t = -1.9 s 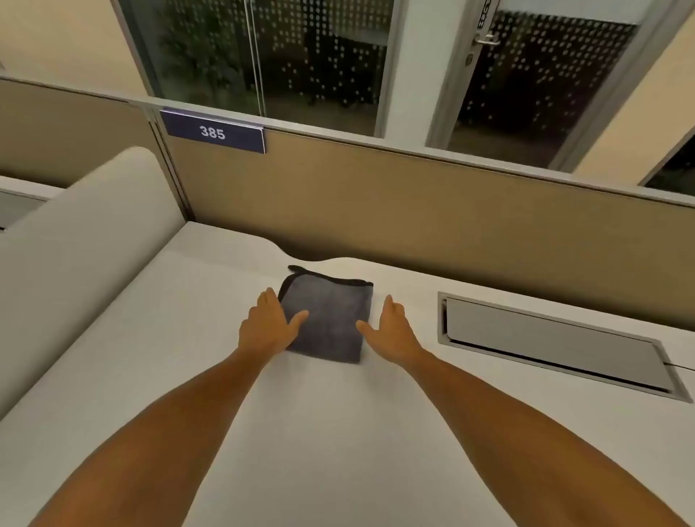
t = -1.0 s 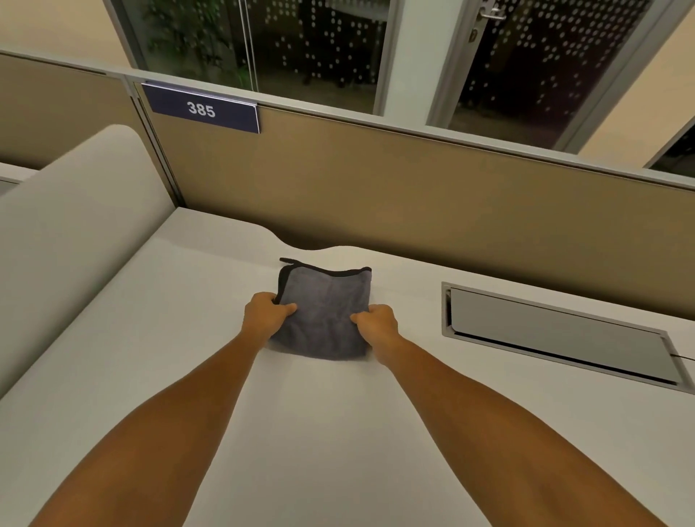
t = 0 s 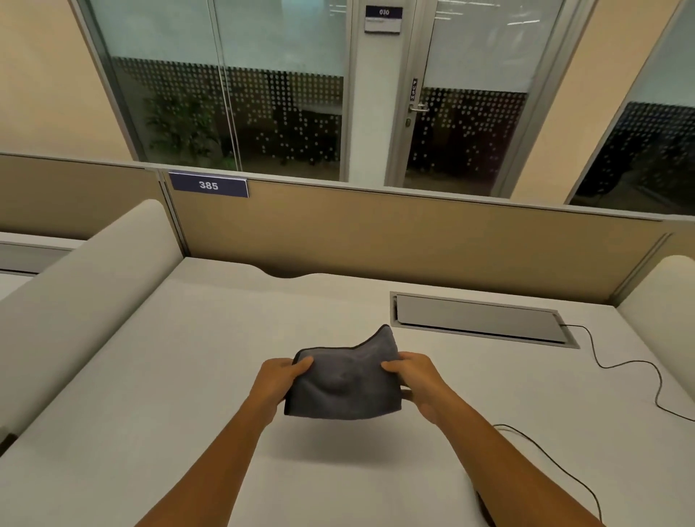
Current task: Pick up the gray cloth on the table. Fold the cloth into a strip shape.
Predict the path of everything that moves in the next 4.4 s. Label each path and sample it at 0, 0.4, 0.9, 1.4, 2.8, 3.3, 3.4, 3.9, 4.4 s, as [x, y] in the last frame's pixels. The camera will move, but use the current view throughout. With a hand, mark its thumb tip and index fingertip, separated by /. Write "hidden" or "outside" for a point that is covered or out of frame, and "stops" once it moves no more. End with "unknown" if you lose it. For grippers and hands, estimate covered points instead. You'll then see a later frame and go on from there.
gray cloth: [344, 380] [401, 396] [458, 409] [506, 416] [569, 463] [564, 485] [551, 478] [525, 467] outside
left hand: [312, 355]/[304, 374] [363, 373]/[345, 359] [402, 392]/[399, 363] [410, 368]/[413, 368] [588, 464]/[547, 429] [565, 457]/[552, 443] [544, 444]/[536, 432] [529, 433]/[494, 401] outside/[553, 487]
right hand: [382, 363]/[382, 358] [448, 374]/[454, 364] [510, 402]/[512, 375] [545, 383]/[536, 367] [604, 357]/[597, 310] [579, 383]/[563, 352] [575, 385]/[565, 351] [609, 485]/[616, 454] outside/[559, 465]

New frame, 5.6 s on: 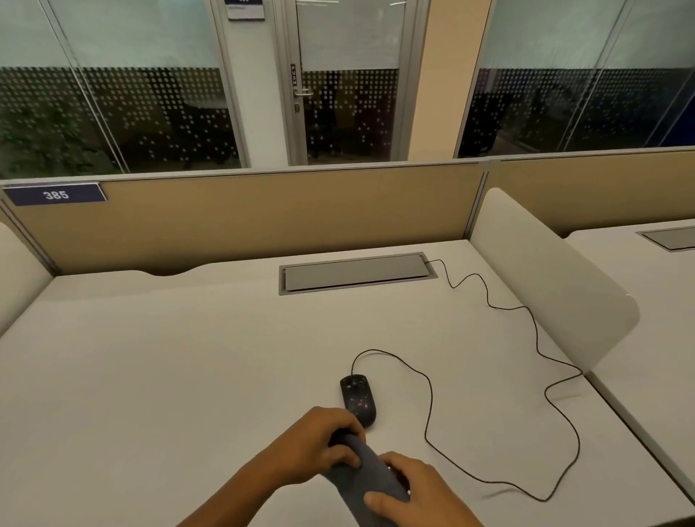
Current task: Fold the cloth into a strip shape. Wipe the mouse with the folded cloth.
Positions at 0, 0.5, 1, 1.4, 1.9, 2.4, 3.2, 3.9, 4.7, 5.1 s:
gray cloth: [367, 480] [393, 469] [394, 450] [383, 423] [374, 418] [368, 412] [370, 416] [374, 436] [377, 440] [361, 397]
left hand: [358, 452]/[365, 441] [332, 438]/[321, 391] [329, 399]/[340, 359] [342, 400]/[361, 362] [345, 406]/[366, 368] [348, 405]/[368, 372] [346, 402]/[369, 372] [347, 404]/[370, 378] [347, 404]/[370, 377] [348, 403]/[371, 369]
right hand: [357, 486]/[360, 458] [395, 472]/[398, 461] [398, 427]/[410, 403] [382, 411]/[405, 385] [370, 409]/[395, 381] [363, 400]/[385, 373] [354, 400]/[370, 370] [362, 440]/[373, 390] [376, 423]/[381, 396] [346, 397]/[349, 372]

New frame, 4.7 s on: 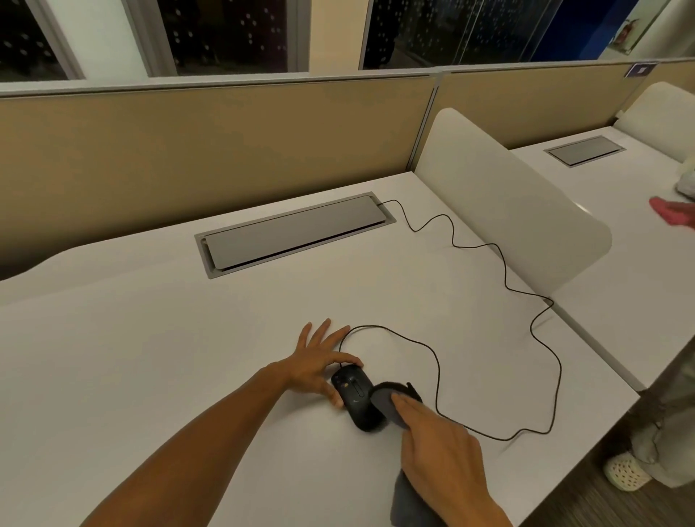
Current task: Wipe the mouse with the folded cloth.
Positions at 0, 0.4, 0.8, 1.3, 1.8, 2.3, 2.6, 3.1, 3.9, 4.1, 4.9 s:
gray cloth: [407, 446] [372, 398] [372, 402] [383, 421] [416, 441] [376, 397] [375, 395] [381, 410] [424, 441] [411, 424] [399, 427]
black wired mouse: [357, 397] [355, 390] [352, 385] [349, 378] [361, 394] hidden hidden hidden [366, 395] [366, 396] [359, 389]
left hand: [346, 402]/[361, 360] [345, 398]/[359, 349] [344, 394]/[357, 352] [345, 395]/[360, 358] [348, 399]/[360, 358] [348, 397]/[359, 349] [343, 387]/[355, 348] [346, 388]/[358, 353] [351, 398]/[359, 358] stops
right hand: [401, 426]/[394, 390] [355, 404]/[348, 370] [352, 409]/[346, 371] [365, 427]/[358, 383] [396, 464]/[396, 405] [365, 421]/[352, 391] [345, 391]/[349, 377] [358, 421]/[356, 387] [412, 454]/[401, 401] [405, 419]/[393, 372] [387, 441]/[375, 383]

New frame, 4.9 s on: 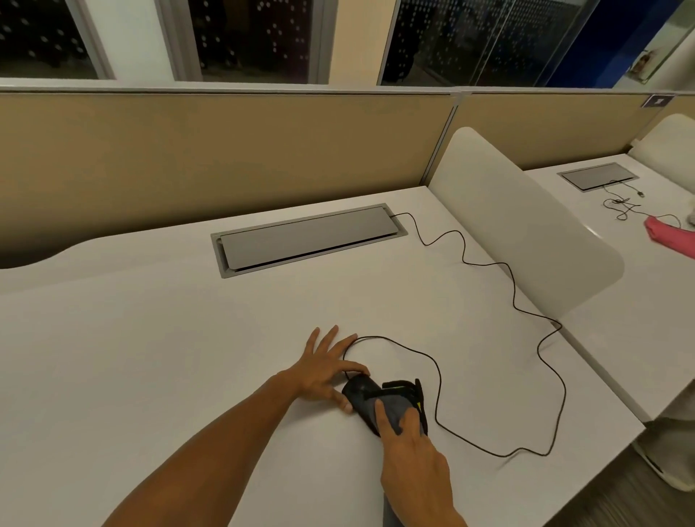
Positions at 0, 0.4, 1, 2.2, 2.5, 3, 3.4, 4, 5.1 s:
gray cloth: [402, 440] [403, 439] [402, 437] [407, 439] [408, 441] [388, 429] [400, 442] [414, 449] [399, 446]
black wired mouse: [363, 399] [363, 400] [363, 398] [367, 413] [367, 416] [356, 411] [363, 409] [372, 414] [373, 404]
left hand: [354, 405]/[366, 367] [360, 409]/[366, 353] [359, 409]/[370, 360] [358, 413]/[375, 358] [357, 417]/[372, 376] [359, 419]/[367, 378] [360, 418]/[370, 377] [360, 417]/[368, 376] [364, 407]/[369, 381]
right hand: [389, 452]/[380, 394] [392, 458]/[384, 397] [392, 443]/[386, 393] [397, 450]/[390, 392] [398, 444]/[395, 388] [374, 428]/[366, 380] [383, 462]/[375, 401] [406, 429]/[404, 380] [381, 467]/[379, 410]

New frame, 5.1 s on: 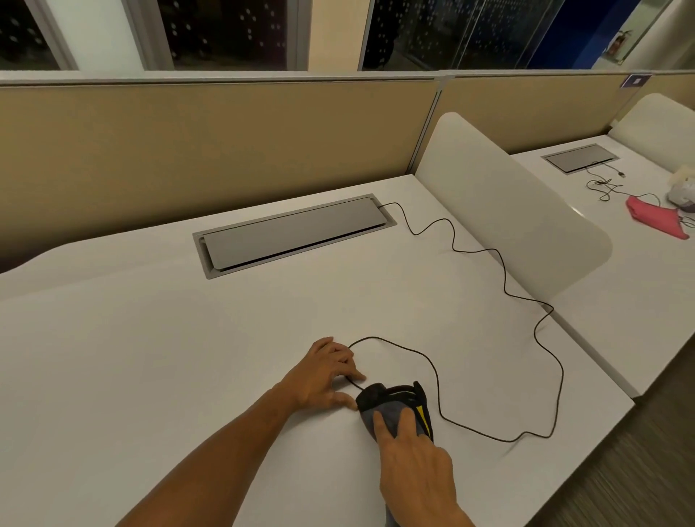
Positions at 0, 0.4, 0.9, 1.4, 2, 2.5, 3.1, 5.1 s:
gray cloth: [399, 440] [421, 458] [423, 450] [429, 453] [407, 425] [403, 435] [413, 438] [437, 458]
black wired mouse: [370, 399] [380, 409] [382, 418] [385, 418] [376, 410] [374, 417] [380, 416] [385, 420]
left hand: [361, 402]/[364, 375] [361, 402]/[359, 381] [361, 403]/[359, 381] [362, 403]/[359, 381] [361, 403]/[358, 381] [361, 403]/[358, 381] [361, 401]/[358, 382] [354, 380]/[363, 367]
right hand: [382, 462]/[377, 405] [402, 486]/[400, 430] [418, 442]/[408, 389] [417, 441]/[419, 393] [394, 417]/[398, 372] [395, 451]/[383, 395] [407, 428]/[397, 379] outside/[410, 474]

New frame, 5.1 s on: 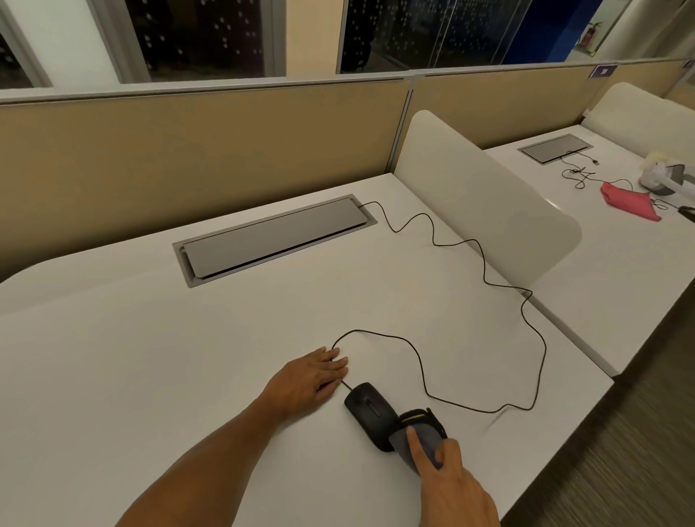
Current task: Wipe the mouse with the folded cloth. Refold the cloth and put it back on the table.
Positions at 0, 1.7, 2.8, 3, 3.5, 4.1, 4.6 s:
gray cloth: [421, 448] [432, 462] [413, 452] [386, 455] [300, 495] [232, 477] [189, 449]
left hand: [339, 377]/[348, 365] [330, 376]/[347, 361] [328, 443]/[374, 431] [313, 454]/[352, 420] [284, 468]/[274, 440] [165, 459]/[186, 437] [98, 455]/[119, 442]
right hand: outside/[396, 465] outside/[401, 503] [414, 435]/[393, 377] [390, 434]/[372, 378] [301, 454]/[294, 431] [266, 441]/[246, 432] [219, 397]/[216, 384]

